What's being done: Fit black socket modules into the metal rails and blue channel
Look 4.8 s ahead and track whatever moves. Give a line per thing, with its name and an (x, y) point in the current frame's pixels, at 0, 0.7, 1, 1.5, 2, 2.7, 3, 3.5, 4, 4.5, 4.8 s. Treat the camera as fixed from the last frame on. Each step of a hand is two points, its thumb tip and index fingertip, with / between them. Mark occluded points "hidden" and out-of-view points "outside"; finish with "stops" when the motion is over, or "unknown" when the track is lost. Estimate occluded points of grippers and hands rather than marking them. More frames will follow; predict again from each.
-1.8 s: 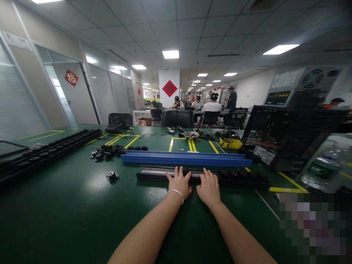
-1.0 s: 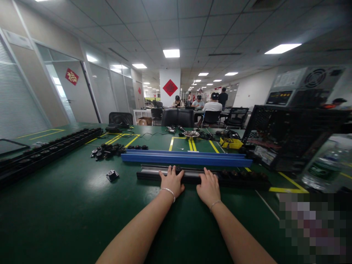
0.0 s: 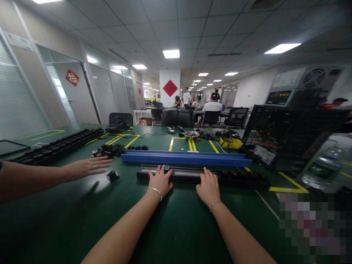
black socket module: (167, 169) (161, 168) (155, 168) (150, 168) (139, 167) (133, 169) (129, 169) (116, 176) stops
black socket module: hidden hidden hidden hidden hidden hidden hidden hidden (220, 175) (214, 173) (207, 173)
left hand: (172, 183)/(173, 170) (165, 182)/(166, 170) (160, 181)/(160, 169) (157, 180)/(155, 169) (147, 170)/(145, 168) (140, 171)/(139, 168) (138, 171)/(137, 168) (127, 173)/(122, 174) (147, 175)/(144, 165) (155, 183)/(156, 171) (155, 184)/(157, 171)

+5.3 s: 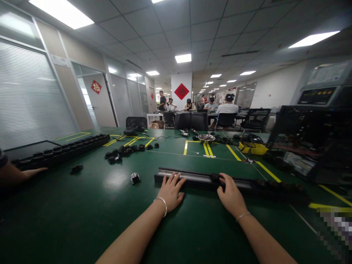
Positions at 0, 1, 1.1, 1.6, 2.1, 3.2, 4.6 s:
black socket module: (216, 178) (210, 177) (211, 177) (203, 176) (194, 175) (168, 171) (129, 174)
left hand: (182, 194)/(185, 179) (217, 191)/(215, 178) (218, 193)/(215, 178) (215, 187)/(209, 177) (204, 184)/(199, 175) (176, 178)/(174, 172) (137, 175)/(136, 173)
right hand: (221, 186)/(219, 174) (227, 192)/(223, 177) stops

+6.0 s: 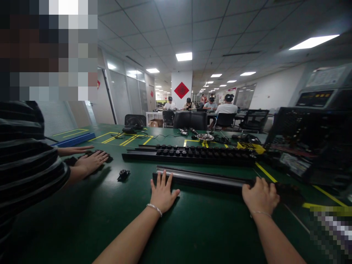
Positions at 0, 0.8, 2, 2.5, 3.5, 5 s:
black socket module: (252, 183) (240, 181) (230, 179) (216, 177) (208, 176) (191, 173)
right hand: (248, 184)/(257, 177) (238, 183)/(241, 176) (230, 182)/(231, 174) (220, 185)/(219, 172) (225, 191)/(220, 176) (226, 191)/(221, 176)

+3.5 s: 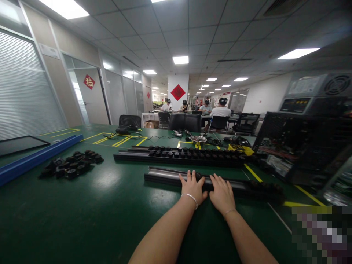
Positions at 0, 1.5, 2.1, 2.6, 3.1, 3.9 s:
black socket module: (199, 177) (182, 174) (170, 172) (162, 171) (155, 170) (148, 170)
left hand: (208, 193)/(204, 178) (192, 186)/(189, 176) (180, 183)/(177, 173) (171, 181)/(169, 172) (163, 178)/(161, 171) (151, 173)/(148, 171)

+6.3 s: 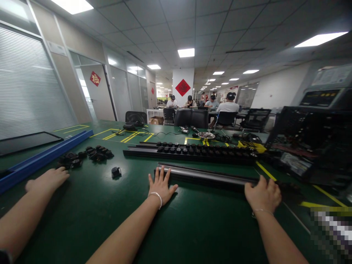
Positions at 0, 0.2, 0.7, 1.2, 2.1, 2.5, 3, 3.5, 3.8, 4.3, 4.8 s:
black socket module: (257, 183) (256, 182) (253, 181) (248, 181) (228, 178) (217, 176) (209, 175) (204, 174) (200, 173) (196, 172) (196, 172)
right hand: (251, 183)/(262, 176) (250, 183)/(259, 176) (250, 181)/(255, 175) (244, 180)/(252, 175) (227, 181)/(230, 173) (220, 183)/(220, 172) (217, 187)/(213, 178) (213, 189)/(208, 178) (212, 191)/(205, 178) stops

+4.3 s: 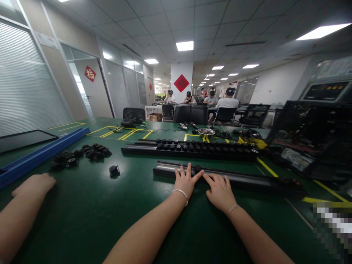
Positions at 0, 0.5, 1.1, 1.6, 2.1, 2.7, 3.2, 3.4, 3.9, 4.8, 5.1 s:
black socket module: (197, 169) (197, 169) (194, 169) (192, 168) (184, 167) (175, 166) (169, 165) (166, 164) (160, 164) (125, 169) (125, 167)
left hand: (193, 180)/(203, 170) (196, 179)/(203, 170) (195, 179)/(199, 171) (196, 176)/(198, 169) (185, 175)/(189, 167) (175, 176)/(181, 166) (167, 175)/(174, 165) (164, 175)/(171, 164) (158, 175)/(165, 163) (100, 175)/(116, 169) (137, 173)/(133, 162)

